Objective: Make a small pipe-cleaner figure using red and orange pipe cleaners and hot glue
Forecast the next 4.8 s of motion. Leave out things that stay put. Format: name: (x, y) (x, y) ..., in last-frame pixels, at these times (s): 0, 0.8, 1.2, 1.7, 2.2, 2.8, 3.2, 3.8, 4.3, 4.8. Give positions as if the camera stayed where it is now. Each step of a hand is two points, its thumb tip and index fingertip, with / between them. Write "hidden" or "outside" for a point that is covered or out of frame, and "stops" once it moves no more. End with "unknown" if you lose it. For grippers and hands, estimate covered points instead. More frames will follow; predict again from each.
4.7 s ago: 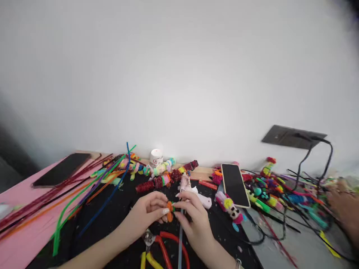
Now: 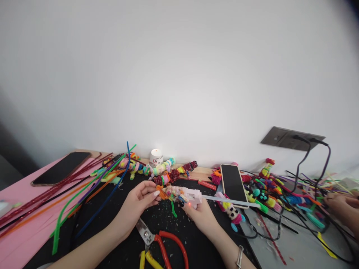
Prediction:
small orange pipe-cleaner piece: (162, 194) (160, 191) (168, 205) (170, 208) stops
left hand: (160, 190)/(156, 187) (158, 188)/(154, 186) (167, 204)/(164, 198) (169, 208)/(165, 202) (170, 209)/(165, 202) (170, 208)/(164, 202) (169, 207)/(164, 201) (170, 209)/(163, 202) (165, 208)/(164, 201) (164, 208)/(166, 205)

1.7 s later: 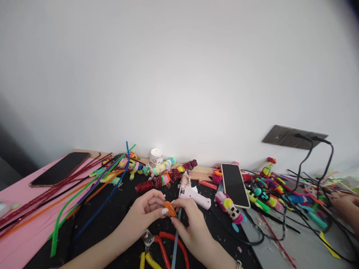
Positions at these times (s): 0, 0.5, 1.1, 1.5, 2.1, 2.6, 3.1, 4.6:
left hand: (169, 209)/(165, 203) (170, 210)/(165, 203) (170, 209)/(165, 202) (170, 208)/(164, 202) (171, 210)/(164, 203) (165, 209)/(164, 202) (164, 209)/(167, 205) (163, 209)/(168, 211)

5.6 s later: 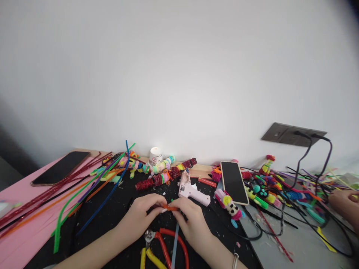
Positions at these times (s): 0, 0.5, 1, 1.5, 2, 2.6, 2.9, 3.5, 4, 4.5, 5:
left hand: (163, 207)/(167, 208) (163, 207)/(167, 210) (164, 207)/(166, 203) (165, 206)/(167, 200) (165, 208)/(168, 201) (165, 209)/(168, 201) (166, 209)/(168, 201) (163, 211)/(166, 200) (161, 208)/(166, 200) (162, 209)/(166, 202) (166, 205)/(165, 194)
right hand: (175, 210)/(167, 210) (174, 209)/(166, 210) (177, 210)/(171, 205) (176, 207)/(171, 207) (176, 208)/(169, 207) (175, 209)/(169, 208) (176, 209)/(168, 209) (177, 212)/(170, 204) (178, 208)/(170, 202) (178, 209)/(171, 209) (178, 206)/(172, 203)

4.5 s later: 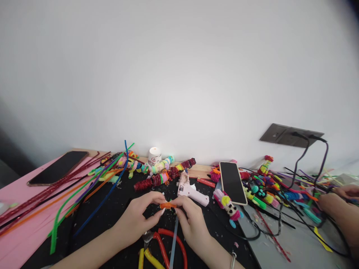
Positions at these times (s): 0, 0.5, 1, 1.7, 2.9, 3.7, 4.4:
small orange pipe-cleaner piece: (167, 205) (170, 203) (169, 216) (172, 212) (175, 201) (173, 197) (174, 195)
left hand: (161, 209)/(165, 202) (165, 205)/(164, 194) (170, 213)/(170, 203) (166, 202)/(168, 200) (164, 203)/(166, 200) (146, 185)/(151, 174) (149, 188)/(152, 175)
right hand: (177, 209)/(169, 209) (177, 206)/(171, 203) (176, 209)/(174, 223) (180, 204)/(176, 221) (183, 201)/(177, 206) (181, 203)/(174, 195) (183, 202)/(176, 194)

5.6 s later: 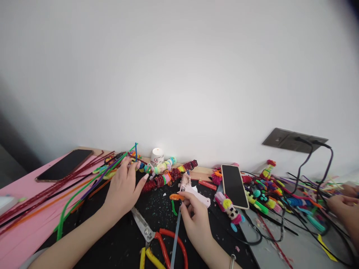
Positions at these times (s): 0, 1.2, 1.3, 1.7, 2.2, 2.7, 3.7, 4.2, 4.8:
long bright green pipe cleaner: (81, 191) (86, 187) (94, 189) (101, 186) (101, 187) (86, 189) (90, 186) (86, 191) (86, 191)
thin green pipe cleaner: (105, 173) (107, 175) (106, 179) (107, 183) (105, 184) (97, 178) (109, 171) (94, 187) (94, 187)
long blue pipe cleaner: (135, 153) (138, 153) (141, 152) (140, 152) (140, 154) (137, 155) (120, 193) stops
long purple pipe cleaner: (102, 177) (104, 178) (108, 179) (112, 181) (109, 181) (103, 177) (102, 180) stops
left hand: (145, 175)/(138, 164) (135, 173)/(142, 165) (137, 172)/(144, 165) (138, 173)/(143, 165) (138, 171)/(141, 173) (141, 172)/(143, 172) (108, 157)/(113, 150) (91, 164)/(93, 163) (92, 162)/(94, 161)

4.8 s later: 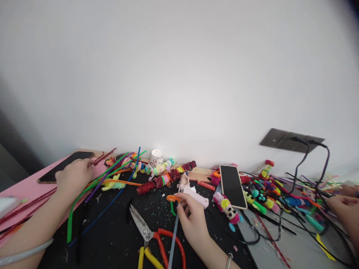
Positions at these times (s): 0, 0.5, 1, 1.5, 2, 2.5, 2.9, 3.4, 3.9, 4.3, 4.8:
small orange pipe-cleaner piece: (173, 198) (173, 198) (173, 198) (168, 205) (168, 205) (167, 204) (167, 203) (174, 198) (168, 205) (167, 206) (163, 196)
glittery red pipe cleaner: (79, 172) (85, 164) (132, 198) (134, 211) (133, 211) (133, 211) (135, 209) (141, 203) stops
long bright green pipe cleaner: (87, 191) (87, 191) (99, 189) (96, 199) stops
left hand: (92, 164)/(94, 163) (106, 157)/(108, 154) (150, 193)/(161, 192) (162, 200)/(169, 196) (163, 205)/(167, 198) (162, 205)/(166, 197) (163, 204)/(166, 196) (159, 201)/(166, 193) (161, 207)/(168, 204) (164, 205)/(171, 204) (162, 192)/(165, 191)
right hand: (180, 205)/(174, 197) (180, 205)/(174, 196) (180, 205)/(174, 197) (176, 212)/(168, 204) (175, 210)/(168, 204) (174, 212)/(167, 202) (177, 208)/(168, 202) (180, 195)/(176, 195) (174, 202)/(173, 203) (173, 203)/(172, 203) (194, 202)/(192, 185)

